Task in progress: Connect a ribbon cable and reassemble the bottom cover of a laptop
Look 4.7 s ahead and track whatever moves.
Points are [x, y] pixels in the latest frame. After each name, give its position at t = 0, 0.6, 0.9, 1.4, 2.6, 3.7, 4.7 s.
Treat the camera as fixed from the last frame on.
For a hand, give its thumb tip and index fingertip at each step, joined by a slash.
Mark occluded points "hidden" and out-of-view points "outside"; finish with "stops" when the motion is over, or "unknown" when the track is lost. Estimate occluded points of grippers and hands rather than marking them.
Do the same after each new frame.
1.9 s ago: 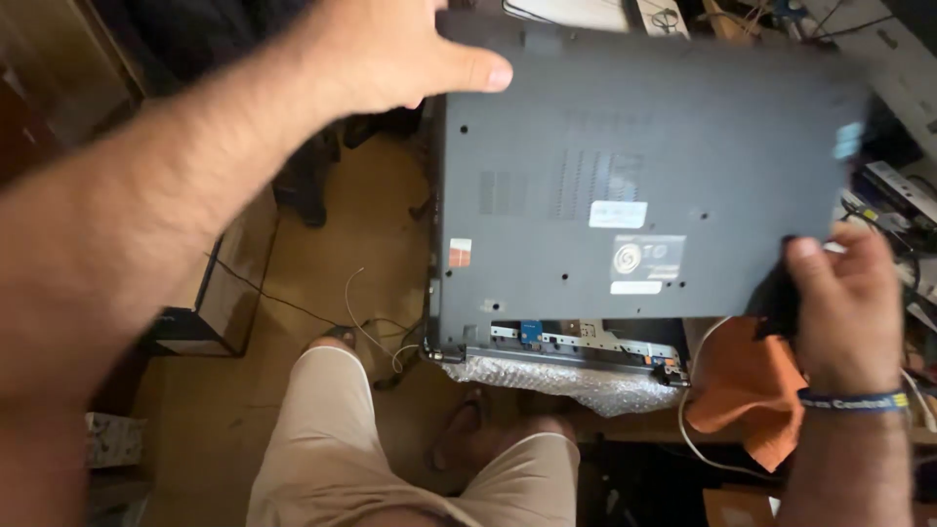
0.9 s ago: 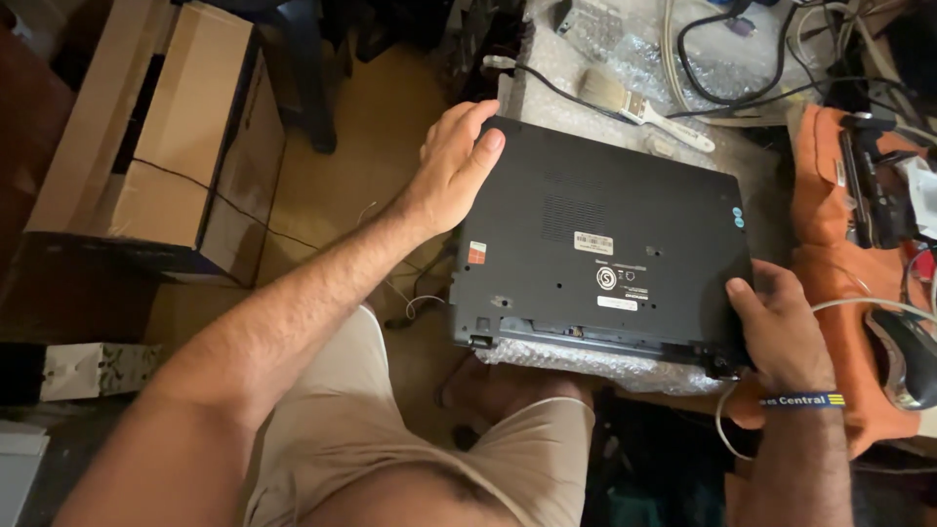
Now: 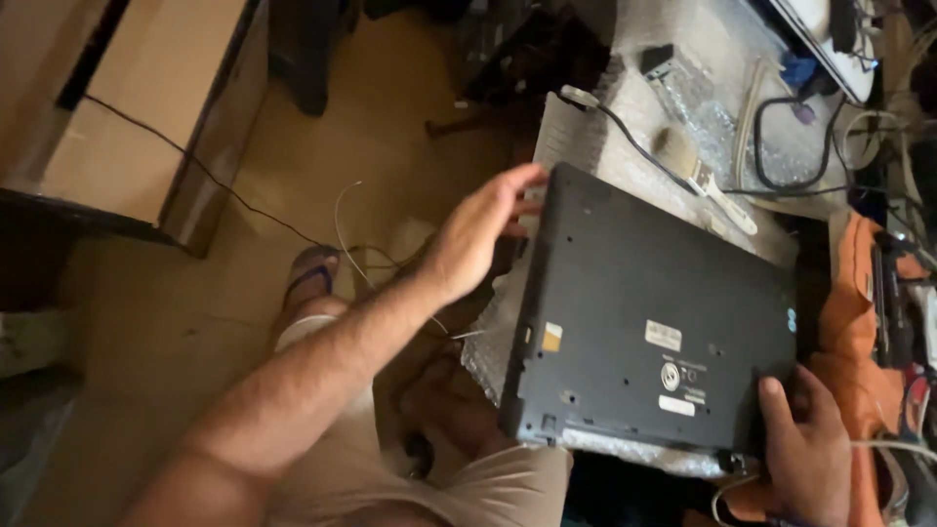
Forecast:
black laptop bottom cover: [659, 322] [648, 320] [656, 323] [665, 319] [643, 315] [636, 323] [693, 350]
black laptop body: [654, 328] [638, 317] [646, 320] [655, 315] [634, 313] [660, 337] [714, 365]
left hand: [495, 188]/[539, 167] [518, 277]/[519, 208] [514, 274]/[522, 215] [519, 276]/[525, 211] [527, 298]/[530, 227] [567, 300]/[568, 215] [628, 515]/[739, 447]
right hand: [768, 385]/[795, 370] [768, 384]/[790, 370] [779, 391]/[796, 379] [799, 387]/[811, 369] [754, 377]/[767, 369] [739, 382]/[761, 382] [742, 470]/[730, 465]

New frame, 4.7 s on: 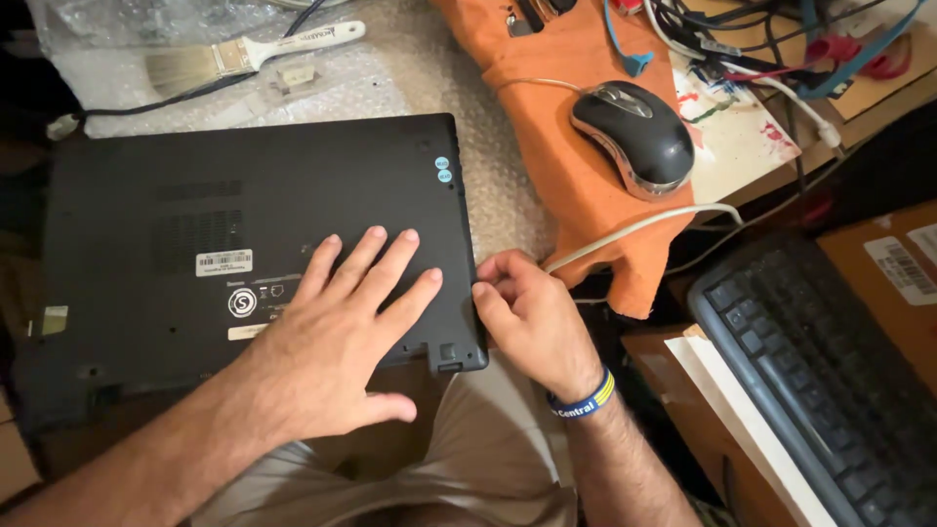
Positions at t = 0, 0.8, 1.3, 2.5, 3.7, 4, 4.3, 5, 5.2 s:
black laptop bottom cover: [256, 256] [265, 257] [257, 268] [257, 271] [254, 276] [284, 274] [299, 271] stops
black laptop body: [256, 261] [265, 261] [257, 273] [257, 275] [254, 280] [283, 278] [298, 274] stops
left hand: [413, 417]/[433, 275] [424, 381]/[458, 263] [402, 349]/[433, 306] [416, 439]/[433, 306] [407, 383]/[420, 349] [406, 391]/[419, 361] [415, 380]/[424, 355] [420, 393]/[434, 363] [417, 393]/[435, 361]
right hand: [480, 284]/[479, 285] [495, 328]/[489, 292] [467, 332]/[463, 305] [471, 333]/[478, 315] [504, 248]/[488, 208] [495, 198]/[464, 175] [481, 186]/[460, 183] [450, 203]/[470, 198] [450, 196]/[478, 197]

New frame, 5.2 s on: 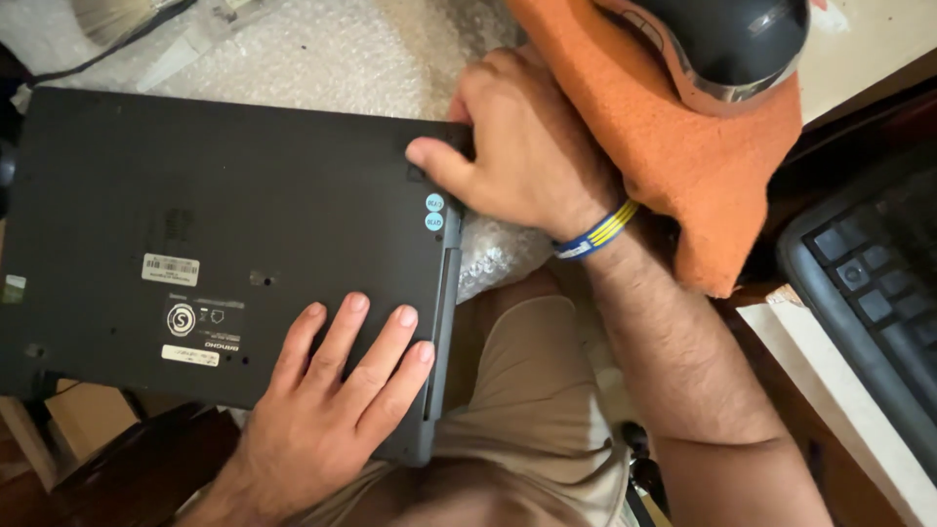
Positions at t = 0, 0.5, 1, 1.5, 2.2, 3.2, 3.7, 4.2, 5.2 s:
black laptop bottom cover: [227, 263] [211, 268] [197, 274] [186, 273] [197, 333] [233, 384] [269, 425] [265, 438] [267, 426]
black laptop body: [227, 268] [211, 273] [197, 279] [187, 278] [199, 338] [236, 387] [270, 427] [267, 441] [269, 428]
left hand: [401, 389]/[421, 352] [398, 389]/[426, 348] [425, 476]/[416, 344] [389, 422]/[402, 341] [316, 451]/[322, 391] [398, 526]/[353, 476] [391, 492]/[387, 444] [395, 496]/[392, 448] [416, 471]/[406, 427]
right hand: [430, 136]/[469, 132] [423, 153]/[460, 128] [438, 304]/[415, 196] [440, 361]/[403, 252] [426, 296]/[433, 218] [459, 467]/[439, 389] [462, 480]/[439, 406] [462, 493]/[434, 436] [461, 489]/[428, 425]

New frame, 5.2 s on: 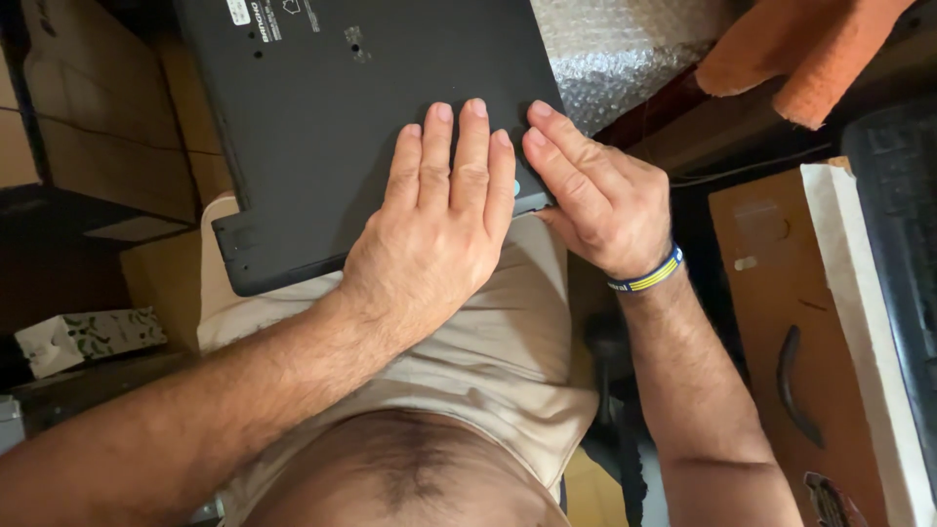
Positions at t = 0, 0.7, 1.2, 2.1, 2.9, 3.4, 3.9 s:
black laptop bottom cover: [373, 59] [368, 59] [354, 58] [373, 65] outside outside outside
black laptop body: [373, 63] [368, 63] [355, 63] [373, 69] outside outside outside
left hand: [491, 190]/[503, 137] [386, 208]/[404, 159] [367, 230]/[378, 188] [492, 207]/[497, 166] [503, 119]/[504, 78] [506, 62]/[507, 21] [533, 132]/[514, 70]
right hand: [538, 214]/[532, 136] [526, 215]/[522, 140] [482, 223]/[465, 153] [525, 210]/[538, 165] [583, 161]/[597, 76] [602, 116]/[621, 23] [559, 165]/[562, 71]

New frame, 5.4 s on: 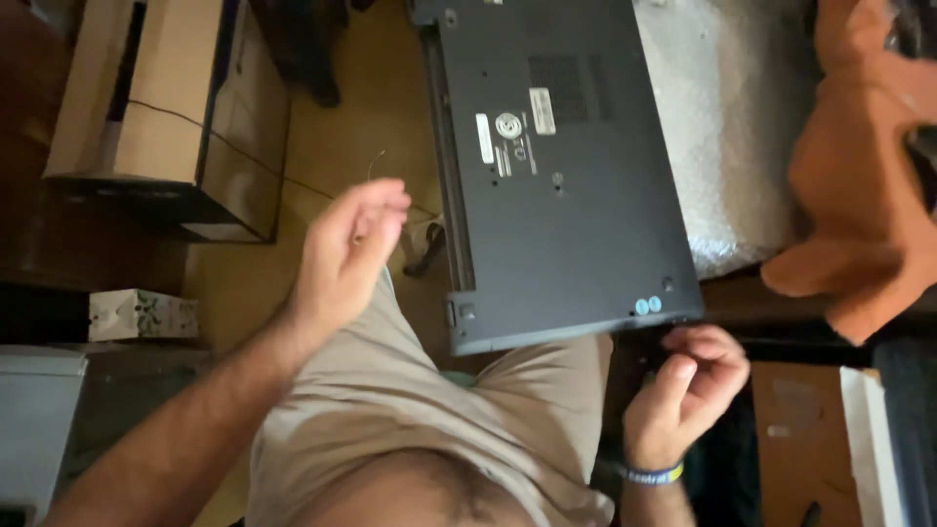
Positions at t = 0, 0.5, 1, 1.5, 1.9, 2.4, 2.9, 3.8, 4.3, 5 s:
black laptop bottom cover: [556, 154] [545, 154] [565, 125] [590, 120] [595, 141] [582, 117] [597, 137] [594, 116] stops
black laptop body: [553, 158] [542, 159] [561, 130] [590, 125] [594, 146] [582, 121] [596, 142] [593, 120] stops
left hand: [398, 228]/[408, 188] outside/[432, 8] [389, 41]/[403, 62] [444, 189]/[444, 199] [464, 77]/[425, 54] [540, 119]/outside [571, 134]/[541, 9] [461, 162]/[433, 141] [455, 203]/[456, 207] [449, 220]/[420, 251]
right hand: [653, 362]/[677, 342] [633, 319]/[623, 292] [723, 288]/[735, 268] [760, 111]/[759, 129] [669, 106]/[709, 49] [644, 107]/[678, 38] [685, 103]/[723, 46] [686, 167]/[734, 99] [685, 176]/[735, 106] [734, 252]/[760, 191]

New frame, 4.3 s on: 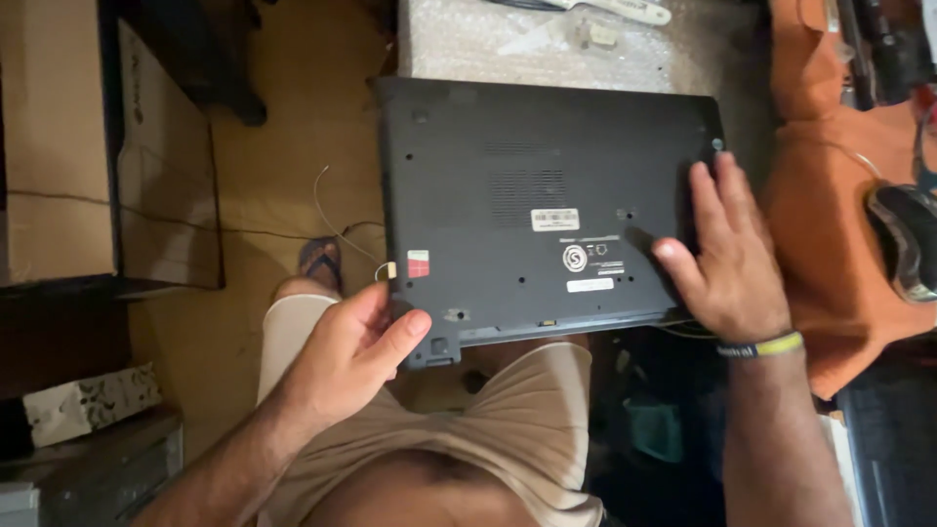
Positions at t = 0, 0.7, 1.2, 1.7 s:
left hand: [420, 324]/[421, 316] [417, 353]/[390, 390] [521, 198]/[485, 83] [488, 188]/[459, 88]
right hand: [656, 256]/[701, 177] [707, 314]/[732, 268] [644, 172]/[670, 96] [612, 181]/[648, 92]

